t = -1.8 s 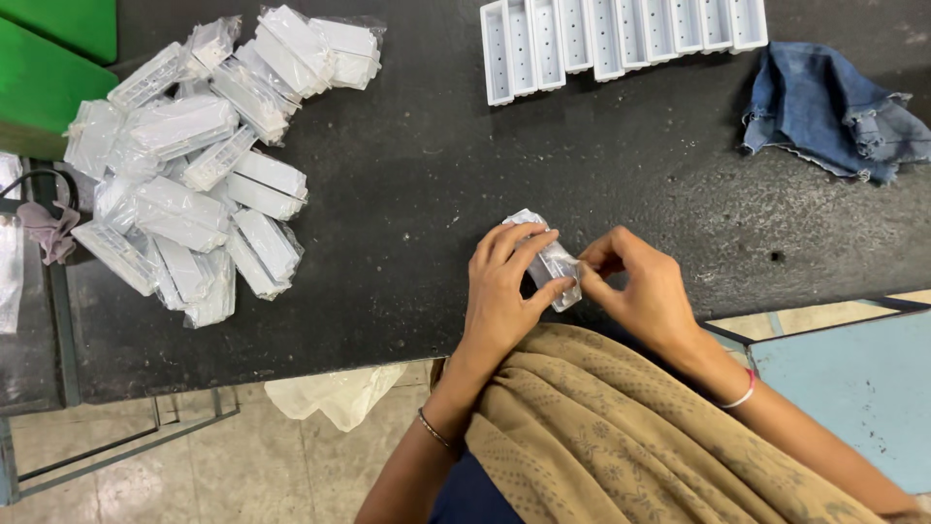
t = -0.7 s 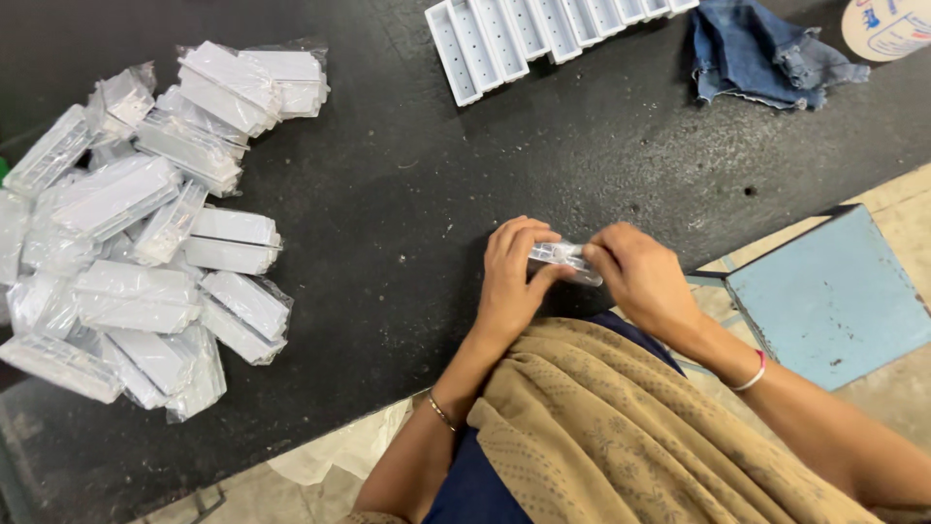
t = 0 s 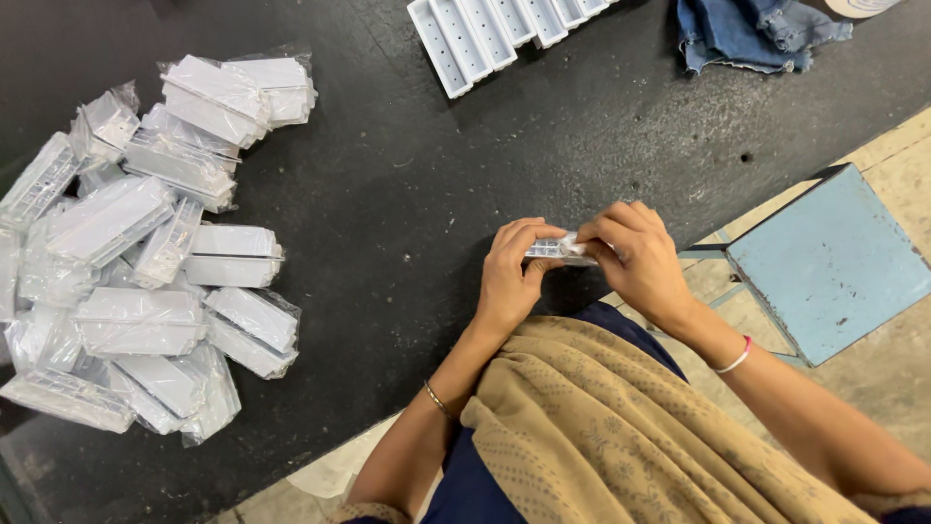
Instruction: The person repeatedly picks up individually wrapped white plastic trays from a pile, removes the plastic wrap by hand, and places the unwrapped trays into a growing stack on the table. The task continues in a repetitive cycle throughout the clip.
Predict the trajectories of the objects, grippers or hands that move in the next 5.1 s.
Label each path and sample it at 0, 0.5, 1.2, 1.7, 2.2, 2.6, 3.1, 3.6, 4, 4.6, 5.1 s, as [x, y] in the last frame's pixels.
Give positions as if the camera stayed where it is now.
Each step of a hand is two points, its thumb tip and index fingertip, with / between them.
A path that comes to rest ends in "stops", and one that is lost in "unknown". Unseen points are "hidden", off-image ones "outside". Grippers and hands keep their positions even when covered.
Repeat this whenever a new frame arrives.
clear plastic bag: [560, 249] [589, 253] [573, 275] [568, 261] [568, 244] [538, 241] [521, 240] [513, 238] [510, 252] [582, 299] [526, 235]
white plastic tray: [560, 245] [589, 252] [576, 274] [575, 257] [577, 241] [547, 237] [529, 238] [523, 240] [519, 251] [593, 306] [538, 260]
white plastic tray: [557, 255] [585, 263] [568, 281] [554, 266] [559, 245] [530, 238] [512, 237] [507, 226] [505, 234] [573, 281] [526, 231]
left hand: [559, 257]/[558, 232] [583, 246]/[574, 241] [565, 246]/[558, 244] [573, 252]/[538, 223] [549, 258]/[544, 251] [517, 244]/[505, 241] [500, 248]/[494, 239] [469, 224]/[464, 212] [458, 257]/[492, 206] [534, 239]/[544, 227] [496, 166]/[425, 130]
right hand: [585, 246]/[582, 240] [606, 250]/[609, 240] [593, 280]/[584, 258] [594, 252]/[606, 247] [573, 261]/[585, 256] [551, 261]/[565, 258] [543, 255]/[531, 223] [550, 282]/[544, 248] [534, 301]/[529, 270] [659, 366]/[638, 350] [599, 261]/[572, 189]

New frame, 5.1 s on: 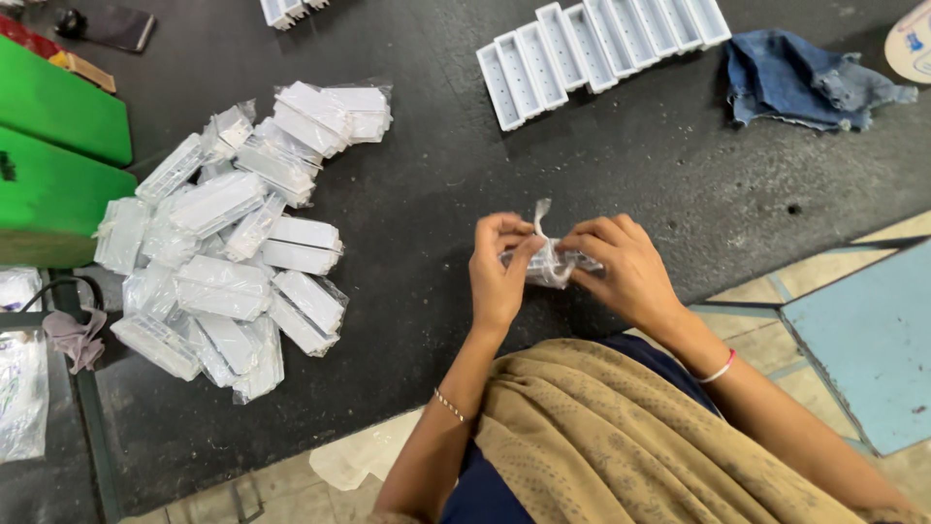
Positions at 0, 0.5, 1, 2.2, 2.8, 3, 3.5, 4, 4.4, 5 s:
clear plastic bag: [547, 259] [533, 267] [518, 252] [485, 249] [511, 271] [486, 260] [458, 260] [521, 263] [557, 189] [561, 149]
white plastic tray: [550, 268] [533, 272] [515, 260] [476, 256] [498, 277] [510, 267] [742, 20] [697, 24] [704, 12] outside
white plastic tray: [547, 258] [533, 263] [517, 251] [460, 271] [472, 280] [461, 273] [435, 283] [483, 257] [532, 150] [536, 111]
row of white plastic trays: [602, 45] [602, 45] [602, 45] [602, 45] [602, 45] [602, 45] [602, 45] [602, 45] [585, 67] [578, 41]
left hand: [539, 237]/[519, 222] [519, 266]/[516, 262] [474, 253]/[470, 249] [469, 266]/[472, 242] [467, 256]/[478, 244] [452, 248]/[455, 244] [395, 267]/[414, 254] [462, 213]/[463, 208] [560, 129]/[515, 86] [565, 84]/[505, 55]
right hand: [573, 272]/[564, 246] [547, 277]/[540, 266] [577, 246]/[583, 231] [503, 266]/[490, 208] [518, 272]/[514, 251] [524, 264]/[523, 250] [744, 36]/[767, 30] [661, 59]/[698, 9] [620, 100]/[650, 34] [609, 66]/outside

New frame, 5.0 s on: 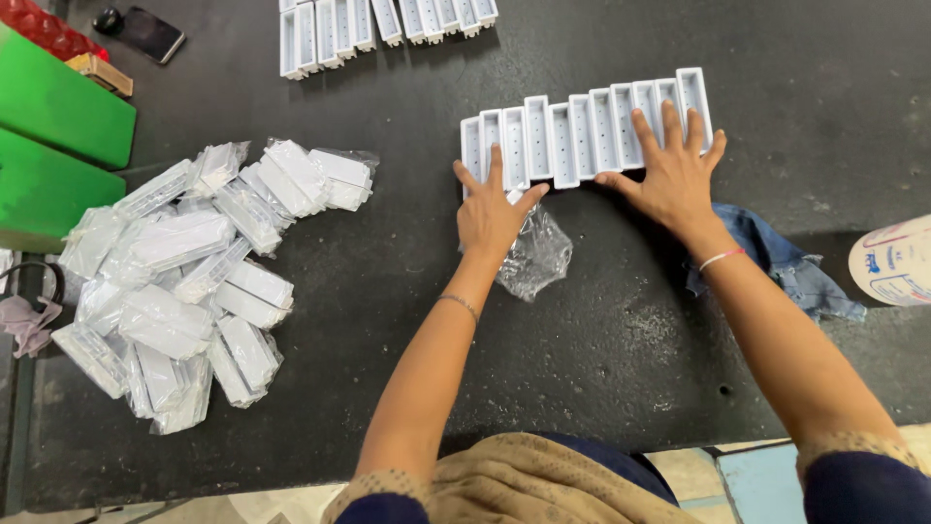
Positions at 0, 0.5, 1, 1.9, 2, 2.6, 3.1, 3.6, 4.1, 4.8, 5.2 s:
clear plastic bag: [534, 253] [516, 259] [488, 289] [436, 405] [427, 420] [349, 410] [268, 490] hidden hidden hidden hidden
white plastic tray: [514, 208] [477, 227] [455, 295] [630, 201] [629, 197] hidden hidden hidden hidden [625, 206] [625, 206]
row of white plastic trays: [573, 138] [577, 124] [589, 117] stops
clear plastic bag: [214, 272] [214, 272] [214, 272] [214, 272] [214, 272] [214, 272] [214, 272] [214, 272] [214, 272] [372, 340] [459, 369]
white plastic tray: [211, 268] [211, 268] [211, 268] [211, 268] [211, 268] [211, 268] [211, 268] [211, 268] [211, 268] [370, 333] [458, 363]
white plastic tray: [218, 277] [218, 277] [218, 277] [218, 277] [218, 277] [218, 277] [218, 277] [218, 277] [218, 277] [374, 346] [459, 374]
left hand: [547, 188]/[490, 144] [489, 200]/[450, 183] [419, 257]/[439, 259] [480, 372]/[449, 337] [463, 390]/[436, 360] [337, 457]/[312, 433] [273, 484]/[276, 476] [274, 422]/[280, 423] [270, 427]/[281, 432] [251, 439]/[230, 393] [434, 391]/[425, 367]
right hand: [597, 179]/[638, 113] [551, 179]/[560, 125] [523, 299]/[515, 286] [607, 192]/[644, 163] [611, 197]/[649, 158] [362, 380]/[365, 377] [308, 461]/[309, 452] [340, 465]/[355, 446] [202, 331]/[161, 297] [365, 371]/[366, 336] [469, 410]/[476, 374]

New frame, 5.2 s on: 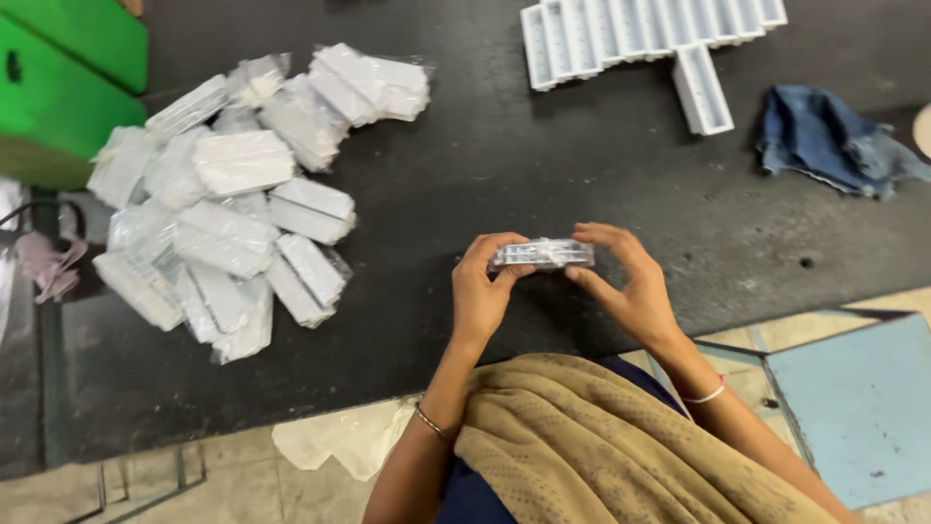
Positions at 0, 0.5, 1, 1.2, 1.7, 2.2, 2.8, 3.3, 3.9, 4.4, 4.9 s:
clear plastic bag: [543, 255] [547, 248] [556, 249] [565, 246] [562, 250] [565, 243] [553, 241] [547, 243] [557, 263] [555, 264] [543, 272]
white plastic tray: [543, 249] [545, 244] [555, 244] [564, 242] [561, 246] [566, 239] [553, 238] [547, 239] [563, 261] [561, 261] [550, 272]
white plastic tray: [543, 261] [547, 254] [556, 254] [564, 254] [562, 256] [564, 249] [551, 249] [546, 253] [552, 268] [549, 268] [537, 272]
left hand: [532, 264]/[523, 240] [550, 260]/[539, 236] [556, 259]/[551, 235] [556, 254]/[552, 231] [558, 250]/[552, 227] [553, 248]/[552, 220] [543, 239]/[539, 234] [530, 228]/[525, 232] [542, 237]/[540, 235] [546, 254]/[542, 251] [526, 255]/[527, 254]
right hand: [573, 275]/[582, 237] [570, 252]/[572, 245] [580, 247]/[585, 266] [583, 233]/[590, 252] [573, 245]/[560, 232] [597, 230]/[592, 234] [572, 250]/[574, 239] [581, 241]/[585, 234] [572, 260]/[566, 236] [570, 250]/[566, 241] [576, 260]/[570, 252]

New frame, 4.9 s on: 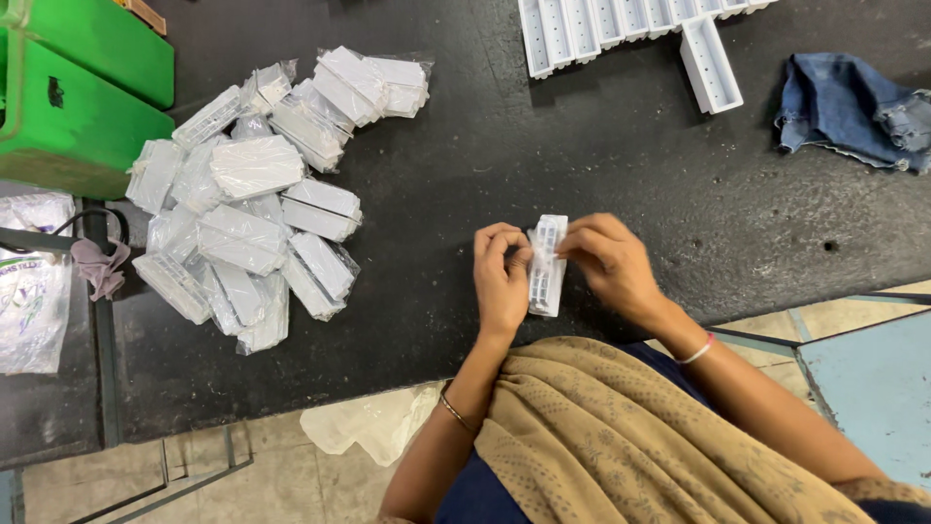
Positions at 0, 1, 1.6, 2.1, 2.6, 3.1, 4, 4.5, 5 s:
clear plastic bag: [545, 265] [537, 263] [539, 254] [545, 254] [543, 263] [541, 248] [543, 242] [565, 242] [522, 257]
white plastic tray: [553, 265] [542, 268] [550, 260] [549, 261] [547, 269] [541, 255] [527, 263] [521, 247] [547, 261]
white plastic tray: [540, 265] [534, 257] [536, 254] [538, 250] [538, 257] [539, 244] [530, 250] [522, 234] [534, 254]
left hand: [524, 249]/[524, 248] [513, 234]/[523, 239] [508, 228]/[508, 222] [543, 259]/[530, 255] [535, 265]/[524, 262] [498, 264]/[489, 260] [508, 256]/[525, 210] [458, 249]/[431, 194] [456, 229]/[459, 230]
right hand: [573, 253]/[566, 245] [562, 273]/[562, 256] [585, 249]/[580, 239] [566, 251]/[547, 246] [560, 256]/[543, 249] [575, 226]/[581, 221] [568, 261]/[542, 240] [529, 261]/[512, 227] [547, 268]/[551, 230]

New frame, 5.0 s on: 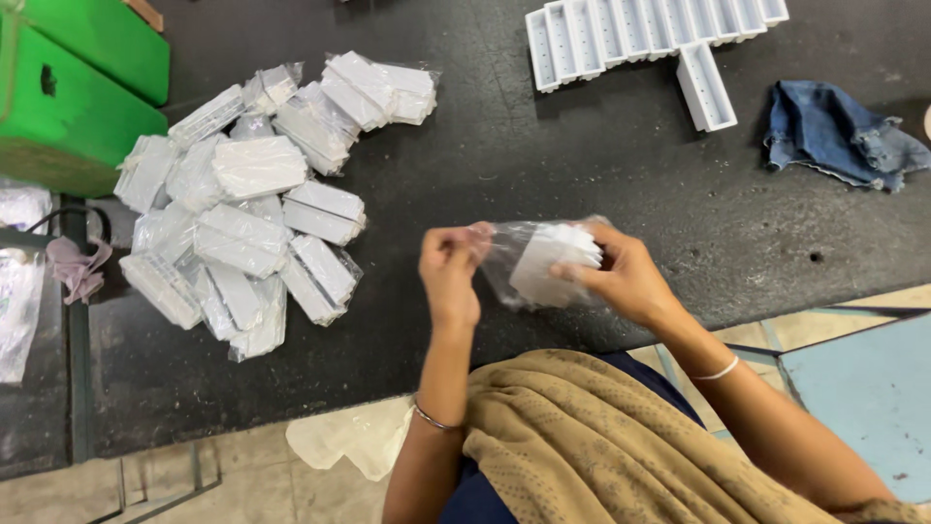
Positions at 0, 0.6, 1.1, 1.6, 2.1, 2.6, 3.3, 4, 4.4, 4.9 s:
white plastic tray: [706, 87] [706, 87] [706, 87] [722, 83] [741, 83] [741, 83] [737, 81] hidden hidden hidden
clear plastic bag: [531, 263] [488, 340] [473, 351] [480, 348] [529, 325] [497, 337] [443, 372] [396, 361] [325, 433] hidden
white plastic tray: [561, 266] [615, 250] [668, 103] [699, 87] [716, 91] [716, 91] [710, 87] hidden hidden hidden
white plastic tray: [544, 261] [536, 255] [494, 248] [502, 248] [543, 213] [669, 110] [683, 96] hidden hidden hidden
left hand: [464, 235]/[467, 236] [533, 265]/[519, 252] [491, 252]/[498, 263] [500, 252]/[505, 263] [539, 235]/[547, 228] [503, 253]/[505, 240] [414, 279]/[419, 267] [375, 371]/[338, 355] [330, 422]/[324, 414] [320, 370]/[317, 367]
right hand: [558, 274]/[560, 238] [617, 236]/[617, 200] [664, 131]/[678, 120] [687, 117]/[713, 67] [550, 229]/[555, 183] [658, 141]/[669, 113] [648, 111]/[708, 68] [393, 342]/[387, 332] [373, 390]/[368, 385] [387, 337]/[387, 325]

